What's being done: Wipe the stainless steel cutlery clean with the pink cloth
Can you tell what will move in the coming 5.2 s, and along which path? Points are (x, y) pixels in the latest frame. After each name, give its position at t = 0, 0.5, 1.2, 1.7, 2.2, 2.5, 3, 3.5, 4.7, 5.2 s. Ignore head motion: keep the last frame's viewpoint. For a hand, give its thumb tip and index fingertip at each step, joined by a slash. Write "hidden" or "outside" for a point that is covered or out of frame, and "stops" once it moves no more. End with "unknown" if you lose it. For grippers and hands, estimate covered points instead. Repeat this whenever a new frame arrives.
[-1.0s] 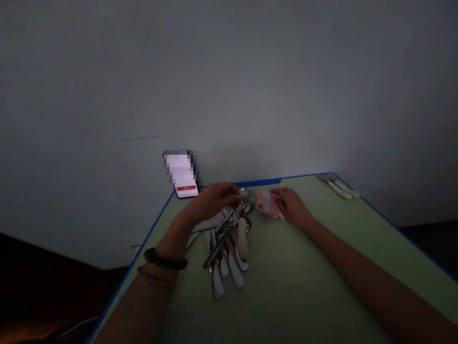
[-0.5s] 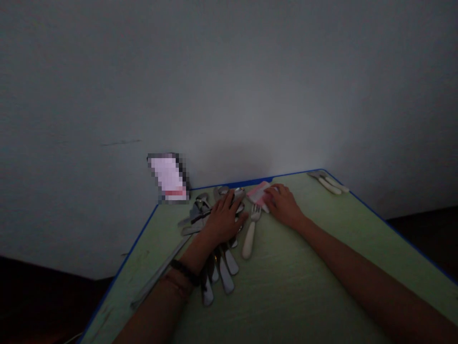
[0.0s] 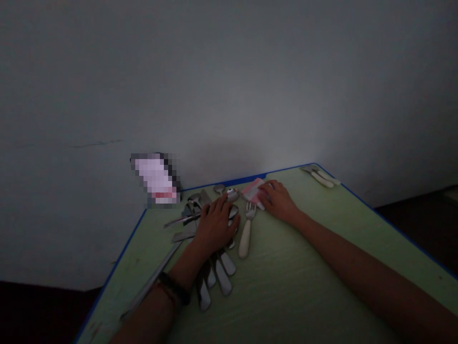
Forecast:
pink and white striped cloth: (253, 192) (262, 187) (265, 184) (257, 185) (267, 187) (265, 193) (259, 192) (258, 191) (256, 187) (255, 193)
small fork with cream handle: (247, 229) (247, 229) (247, 229) (249, 225) (242, 202) (241, 200) (241, 199) (241, 202) (241, 201) (243, 208)
left hand: (238, 216)/(234, 207) (236, 214)/(234, 205) (245, 219)/(245, 218) (250, 230)/(245, 228) (242, 211)/(242, 200) (242, 213)/(241, 198) (243, 212)/(244, 203) (243, 212)/(243, 205) (241, 210)/(241, 206) (243, 216)/(243, 210)
right hand: (261, 196)/(260, 188) (266, 192)/(267, 185) (262, 194)/(261, 188) (266, 185)/(262, 184) (279, 178)/(275, 180) (274, 184)/(268, 184) (266, 188)/(252, 190) (271, 183)/(261, 188) (270, 183)/(261, 189) (254, 201)/(252, 195)

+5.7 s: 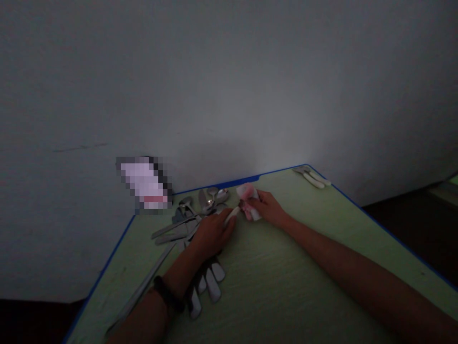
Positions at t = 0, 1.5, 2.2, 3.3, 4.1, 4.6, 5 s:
pink and white striped cloth: (248, 200) (247, 203) (254, 191) stops
small fork with cream handle: (235, 211) (233, 212) (243, 203) (243, 207) (245, 207) stops
left hand: (235, 219)/(236, 214) (230, 220)/(229, 206) (243, 224)/(249, 212) (243, 227)/(250, 224) (245, 227)/(256, 218) stops
right hand: (248, 199)/(247, 204) (246, 202)/(245, 205) (254, 187)/(246, 191) (250, 195)/(248, 194) (252, 190)/(250, 190) (252, 190)/(250, 189) (257, 183)/(249, 186)

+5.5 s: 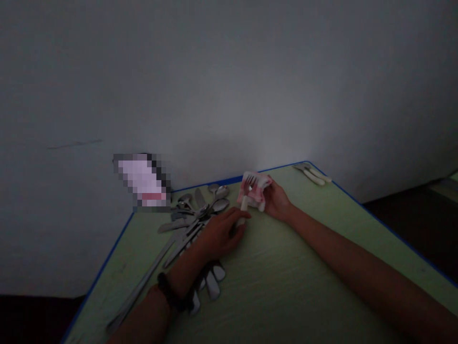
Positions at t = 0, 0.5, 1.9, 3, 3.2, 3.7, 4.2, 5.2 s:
pink and white striped cloth: (254, 190) (250, 192) (251, 195) (256, 197) stops
left hand: (244, 227)/(251, 219) (243, 228)/(250, 223) (242, 229)/(247, 228) (236, 220)/(244, 217) (240, 224)/(248, 219) (243, 226)/(248, 222) (240, 220)/(247, 214) (240, 220)/(248, 215)
right hand: (265, 177)/(254, 178) (257, 180)/(249, 189) (250, 191)/(246, 191) (261, 188)/(253, 189) (261, 186)/(250, 188) (257, 188)/(247, 188) (258, 188)/(253, 191) (258, 190)/(249, 190)

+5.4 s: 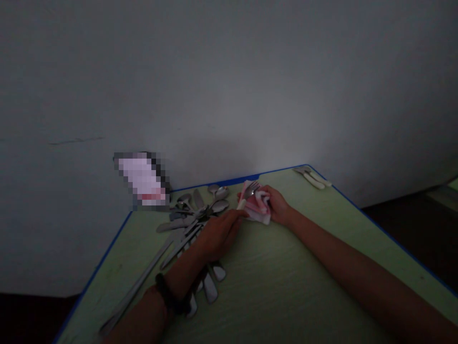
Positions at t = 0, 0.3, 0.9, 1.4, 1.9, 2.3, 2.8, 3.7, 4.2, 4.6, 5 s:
pink and white striped cloth: (255, 202) (256, 202) (256, 201) (255, 201) (243, 200) (250, 191) (250, 194) (247, 195) stops
left hand: (240, 222)/(248, 216) (239, 222)/(248, 214) (233, 220)/(240, 217) (232, 220)/(240, 218) (233, 218)/(241, 213) (234, 218)/(239, 217) (237, 224)/(243, 226) (232, 221)/(237, 226) stops
right hand: (258, 192)/(249, 192) (259, 191)/(251, 192) (258, 191)/(257, 192) (259, 189)/(256, 189) (255, 199)/(250, 191) (267, 184)/(261, 182) (259, 190)/(247, 189) (261, 180)/(246, 183) (257, 185)/(247, 187) (258, 185)/(248, 186) (256, 188)/(247, 185)

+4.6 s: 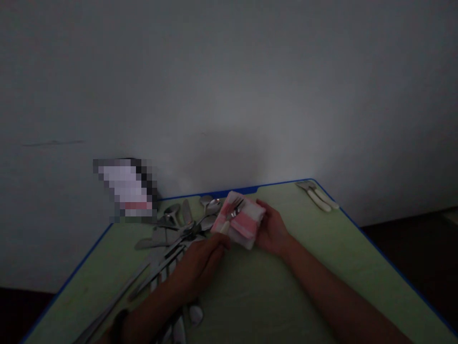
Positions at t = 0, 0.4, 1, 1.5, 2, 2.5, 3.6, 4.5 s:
small fork with cream handle: (227, 225) (226, 225) (227, 224) (229, 235) (233, 240) (238, 234) (241, 232) (244, 236)
left hand: (222, 248)/(228, 250) (222, 247)/(227, 252) (224, 246)/(229, 249) (229, 253)/(232, 260) (233, 263)/(238, 251) (234, 257)/(239, 234) (234, 256)/(234, 243) (239, 262)/(242, 247)
right hand: (255, 203)/(242, 204) (252, 207)/(241, 204) (247, 206)/(239, 212) (238, 223)/(236, 216) (245, 223)/(243, 214) (253, 210)/(252, 210) (255, 203)/(250, 211) (252, 202)/(242, 208)

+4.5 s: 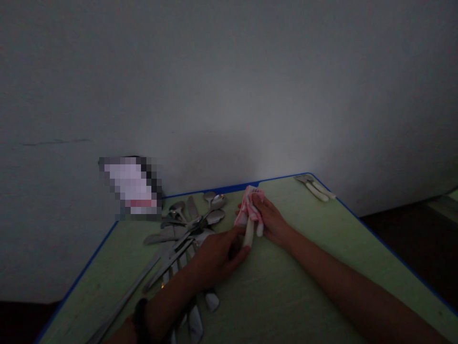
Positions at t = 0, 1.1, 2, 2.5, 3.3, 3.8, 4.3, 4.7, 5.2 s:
left hand: (247, 250)/(249, 238) (243, 257)/(244, 248) stops
right hand: (257, 195)/(247, 201) (250, 200)/(243, 205) (250, 199)/(244, 205) (249, 200)/(244, 206) (248, 207)/(245, 206) stops

